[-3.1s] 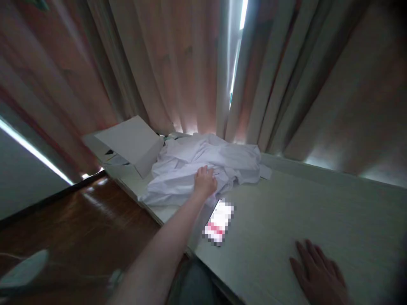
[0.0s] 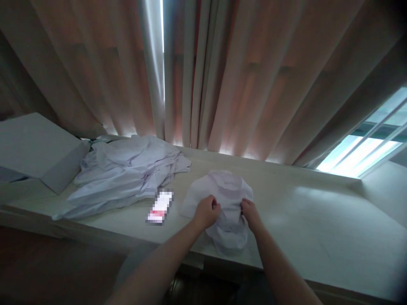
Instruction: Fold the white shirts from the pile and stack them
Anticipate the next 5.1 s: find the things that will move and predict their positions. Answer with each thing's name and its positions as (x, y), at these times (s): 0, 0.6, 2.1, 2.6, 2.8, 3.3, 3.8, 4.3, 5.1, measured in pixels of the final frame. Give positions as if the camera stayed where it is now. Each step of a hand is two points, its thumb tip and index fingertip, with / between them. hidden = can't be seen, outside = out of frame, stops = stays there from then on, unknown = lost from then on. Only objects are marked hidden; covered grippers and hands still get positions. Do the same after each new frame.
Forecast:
white collared shirt: (224, 208) (219, 214) (219, 217) (214, 219) (218, 213) (226, 222) (226, 224) (218, 222) (215, 239)
left hand: (217, 206)/(217, 206) (208, 212)/(206, 209) (213, 200)/(211, 192) (196, 198)/(200, 193) (194, 203)/(194, 197) (208, 220)/(211, 211) (213, 230)/(210, 229) (221, 190)/(210, 171) (222, 198)/(226, 190)
right hand: (241, 206)/(237, 208) (233, 203)/(230, 199) (232, 196)/(228, 196) (240, 198)/(237, 200) (273, 182)/(268, 180) (247, 211)/(247, 202) (242, 203)/(239, 200) (252, 181)/(250, 178) (236, 198)/(231, 179)

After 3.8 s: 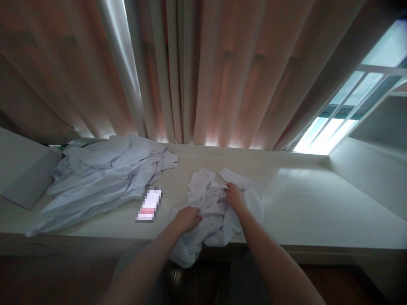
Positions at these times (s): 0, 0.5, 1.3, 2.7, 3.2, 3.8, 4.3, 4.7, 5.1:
white collared shirt: (213, 212) (202, 210) (198, 226) (198, 203) (261, 204) (266, 212) (218, 187) (211, 195) (209, 196)
left hand: (201, 219)/(199, 218) (203, 181)/(193, 164) (203, 187)/(206, 179) (179, 118)/(180, 114) outside outside (197, 130)/(191, 128) (193, 162)/(193, 162) (193, 162)/(191, 165)
right hand: (227, 190)/(224, 188) (230, 167)/(228, 165) (216, 185)/(211, 168) (238, 128)/(237, 127) outside outside (238, 132)/(242, 136) (226, 163)/(227, 165) (221, 165)/(221, 167)

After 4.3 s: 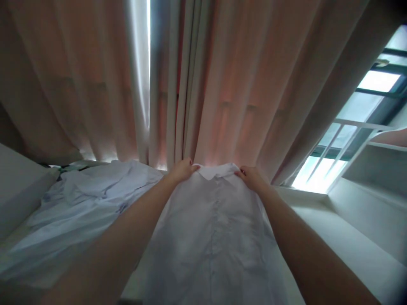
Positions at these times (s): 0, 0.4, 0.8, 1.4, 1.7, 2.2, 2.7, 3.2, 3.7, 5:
white collared shirt: (215, 233) (208, 237) (205, 236) (206, 238) (207, 240) (206, 243) (204, 257) (205, 261) (206, 255) (208, 246)
left hand: (198, 168)/(193, 165) (192, 195)/(191, 195) (191, 194)/(189, 196) (202, 219)/(200, 209) (202, 221)/(198, 211) (200, 221)/(197, 210) (180, 248)/(179, 234) (190, 250)/(190, 235) (200, 263)/(200, 246) (200, 260)/(201, 245)
right hand: (237, 173)/(240, 176) (225, 198)/(226, 200) (220, 199)/(220, 201) (208, 214)/(212, 206) (206, 218)/(210, 209) (209, 218)/(212, 210) (213, 249)/(217, 236) (225, 243)/(226, 233) (265, 253)/(266, 253) (292, 235)/(291, 237)

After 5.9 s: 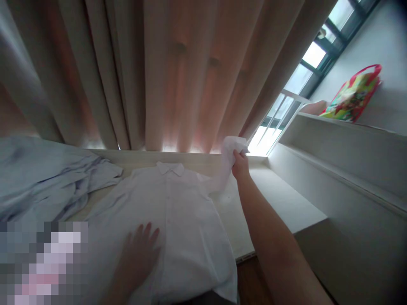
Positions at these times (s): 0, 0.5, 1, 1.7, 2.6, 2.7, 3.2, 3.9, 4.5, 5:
white collared shirt: (167, 230) (161, 239) (159, 241) (164, 241) (165, 234) (166, 235) (170, 234) (173, 225) (171, 230) (171, 233)
left hand: (159, 248)/(159, 231) (156, 251)/(157, 233) (141, 245)/(145, 236) (116, 235)/(116, 225) (148, 232)/(151, 220) (149, 232)/(151, 221) (153, 228)/(153, 216) unknown
right hand: (234, 151)/(234, 149) (153, 229)/(150, 219) (165, 225)/(164, 213) (206, 217)/(207, 207) (212, 200)/(211, 201) (215, 202)/(214, 202) (199, 194)/(203, 185) (191, 186)/(194, 180) (179, 208)/(182, 196) (186, 210)/(189, 197)

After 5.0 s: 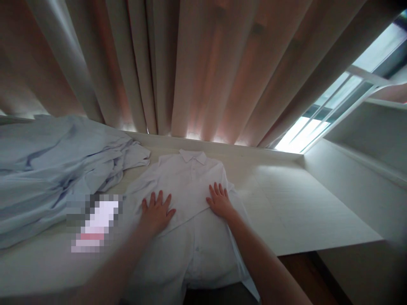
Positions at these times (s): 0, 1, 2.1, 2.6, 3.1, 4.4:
white collared shirt: (193, 219) (192, 230) (186, 232) (188, 238) (186, 230) (185, 228)
left hand: (174, 210)/(170, 196) (149, 237)/(153, 220) (113, 230)/(118, 228) (7, 186)/(21, 171) (16, 226)/outside outside
right hand: (208, 199)/(211, 186) (236, 216)/(239, 205) (192, 239)/(194, 220) stops

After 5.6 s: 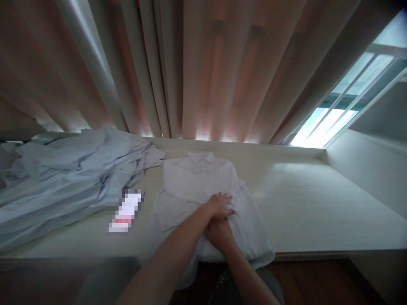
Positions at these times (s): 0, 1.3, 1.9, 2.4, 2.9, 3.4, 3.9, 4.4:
white collared shirt: (205, 212) (202, 212) (201, 212) (200, 206) (194, 194) (193, 195) (191, 194) (197, 199)
left hand: (233, 213)/(232, 198) (174, 194)/(171, 187) (172, 191)/(166, 184) (164, 185)/(161, 175) (162, 179)/(162, 179) (161, 180)/(165, 175) (159, 183)/(162, 178) (180, 186)/(175, 178)
right hand: (204, 223)/(205, 209) (216, 194)/(219, 185) (218, 195)/(220, 186) (206, 179)/(208, 174) (173, 163)/(175, 164) (172, 159)/(175, 159) (170, 156)/(172, 153) (184, 180)/(185, 171)

